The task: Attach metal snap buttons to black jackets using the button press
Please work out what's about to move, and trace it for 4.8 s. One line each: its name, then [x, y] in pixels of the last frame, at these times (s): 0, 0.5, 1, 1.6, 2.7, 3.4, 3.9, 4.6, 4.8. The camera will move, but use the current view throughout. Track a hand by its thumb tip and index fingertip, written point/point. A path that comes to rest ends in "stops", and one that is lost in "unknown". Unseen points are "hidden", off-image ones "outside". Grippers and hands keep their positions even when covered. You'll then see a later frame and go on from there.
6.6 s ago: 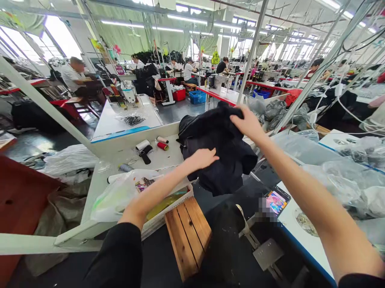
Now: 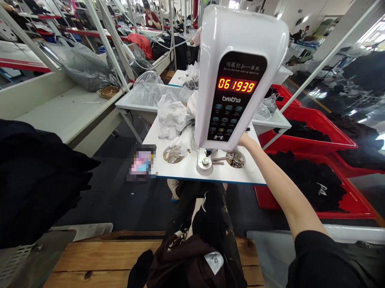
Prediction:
black jacket: hidden hidden [210, 252] [199, 242] stops
metal snap button: hidden hidden [236, 174] [226, 195] [220, 210] [222, 217] [216, 168] [205, 160] [205, 160]
right hand: [228, 139]/[228, 136] [236, 136]/[234, 136] [238, 179]/[238, 176] [232, 201]/[229, 200] [228, 217]/[224, 210] [226, 214]/[223, 214] [218, 167]/[218, 168] [204, 158]/[207, 161] [204, 158]/[207, 161]

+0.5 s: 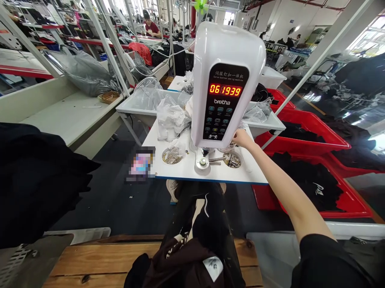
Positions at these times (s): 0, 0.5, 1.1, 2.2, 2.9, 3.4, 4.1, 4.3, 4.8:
black jacket: hidden [208, 248] [198, 240] stops
metal snap button: hidden [231, 171] [222, 193] [217, 206] [218, 212] [214, 167] [203, 160] stops
right hand: [232, 137]/[230, 137] [232, 175]/[233, 172] [227, 197]/[224, 195] [224, 212]/[219, 203] [221, 209]/[219, 209] [215, 166]/[214, 167] [201, 157]/[204, 160] stops

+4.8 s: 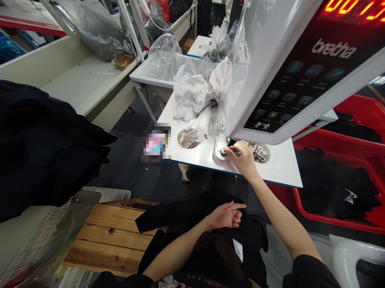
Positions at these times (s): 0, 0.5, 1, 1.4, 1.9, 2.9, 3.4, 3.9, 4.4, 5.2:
black jacket: [208, 228] [208, 228] [208, 228] [208, 228] [211, 236] [245, 265] outside [214, 239] [232, 270] [211, 241]
left hand: [234, 201]/[245, 207] [234, 201]/[245, 207] [233, 201]/[245, 207] [243, 214]/[250, 216] [225, 246]/[221, 226] outside [207, 231]/[218, 233] [242, 273]/[249, 277] outside/[173, 279] [233, 241]/[225, 210]
right hand: [226, 148]/[227, 151] [226, 149]/[227, 151] [228, 148]/[228, 151] [241, 181]/[236, 177] [230, 216]/[227, 204] unknown

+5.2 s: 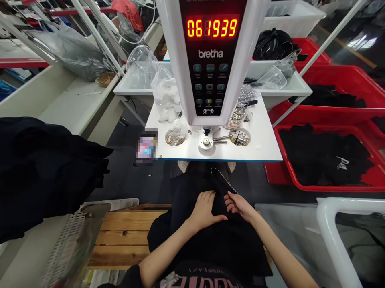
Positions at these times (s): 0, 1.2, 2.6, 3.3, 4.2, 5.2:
black jacket: [208, 220] [202, 214] [194, 211] [201, 216] [200, 206] [199, 208]
left hand: [226, 217]/[218, 193] [189, 187]/[194, 181] [224, 232]/[227, 221] [229, 192]/[228, 177] [235, 195]/[235, 191] [226, 180]/[228, 184]
right hand: [226, 193]/[224, 200] [230, 212]/[223, 198] [234, 233]/[237, 245] [239, 194]/[240, 191] [239, 197]/[237, 195] [243, 183]/[241, 184]

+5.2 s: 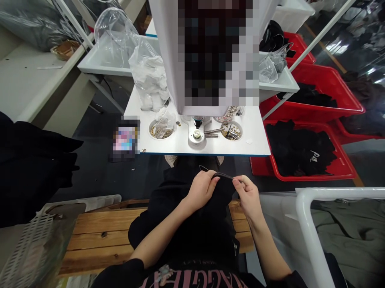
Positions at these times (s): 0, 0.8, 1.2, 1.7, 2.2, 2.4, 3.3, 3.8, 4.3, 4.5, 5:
black jacket: [189, 210] [186, 205] [187, 208] [187, 209] [187, 212] [187, 213] [186, 213] [187, 213] [186, 208] [184, 206] [185, 197]
small white chalk piece: [249, 142] [249, 142] [249, 142] [255, 147] [209, 169] [207, 171] [207, 172] [205, 175] [254, 146] [252, 140] [252, 140]
left hand: [218, 176]/[220, 179] [211, 174]/[214, 175] [204, 170]/[206, 175] [196, 169]/[202, 176] [198, 170]/[203, 174] [197, 169]/[203, 174] [198, 169]/[204, 174] [197, 169]/[203, 174] [201, 171]/[204, 166] [203, 180]/[206, 177] [178, 159]/[178, 157]
right hand: [235, 179]/[233, 179] [229, 177]/[226, 184] [229, 163]/[227, 161] [248, 143]/[251, 141] [212, 172]/[210, 170] [211, 173]/[208, 172] [211, 176]/[207, 174] [211, 178]/[206, 176] [255, 141]/[255, 140] [252, 143]/[251, 137] [211, 164]/[206, 165]

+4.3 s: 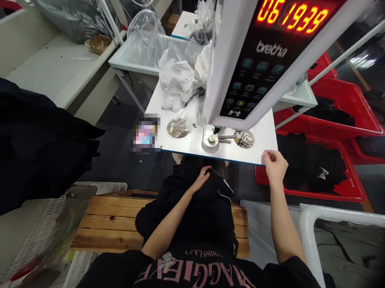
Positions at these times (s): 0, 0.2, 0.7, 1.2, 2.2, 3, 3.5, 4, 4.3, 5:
black jacket: [192, 206] [193, 204] [197, 197] [200, 182] [198, 173] [201, 177] [203, 176] [202, 183] [200, 185] [200, 185]
left hand: [210, 174]/[213, 169] [213, 183]/[215, 181] [195, 161]/[194, 158] [208, 144]/[206, 147] [207, 133]/[205, 135] [206, 136]/[208, 135] [213, 141]/[211, 136] stops
right hand: [266, 152]/[266, 151] [264, 154]/[263, 149] [224, 170]/[218, 169] [218, 148]/[218, 148] [219, 135]/[219, 128] [218, 136]/[214, 139] [218, 136]/[215, 140] [218, 138]/[213, 135] [218, 138]/[216, 136] [219, 137]/[218, 140]

